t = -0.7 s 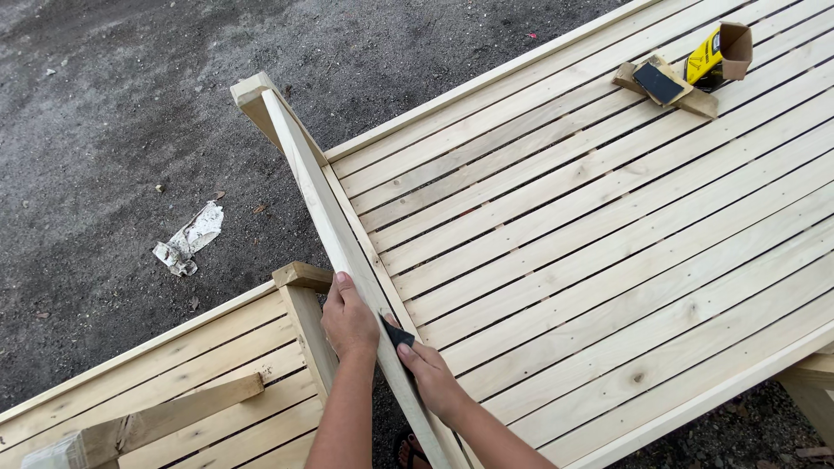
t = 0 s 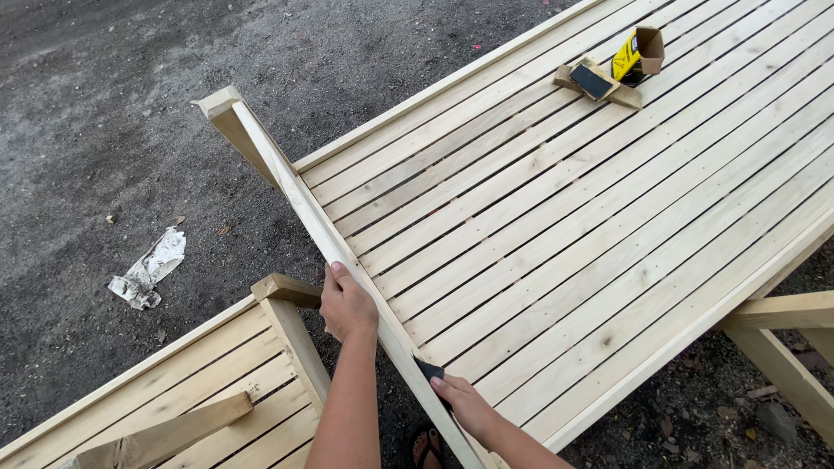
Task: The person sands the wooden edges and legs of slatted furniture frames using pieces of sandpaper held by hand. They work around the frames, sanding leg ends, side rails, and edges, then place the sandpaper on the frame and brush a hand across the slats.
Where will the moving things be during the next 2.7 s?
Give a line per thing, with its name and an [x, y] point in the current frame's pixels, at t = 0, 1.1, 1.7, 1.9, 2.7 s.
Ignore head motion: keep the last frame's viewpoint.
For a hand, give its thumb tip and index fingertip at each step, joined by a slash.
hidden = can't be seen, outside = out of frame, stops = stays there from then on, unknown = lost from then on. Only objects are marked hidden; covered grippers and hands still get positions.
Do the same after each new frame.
black sandpaper piece: [431, 374] [517, 387] hidden hidden hidden
left hand: [334, 265]/[331, 263] [458, 300]/[430, 267] [581, 335]/[566, 259] [578, 327]/[566, 259] [579, 304]/[573, 241]
right hand: [436, 381]/[421, 392] [526, 390]/[519, 403] [728, 361]/[736, 311] [742, 368]/[753, 319] [741, 347]/[758, 300]

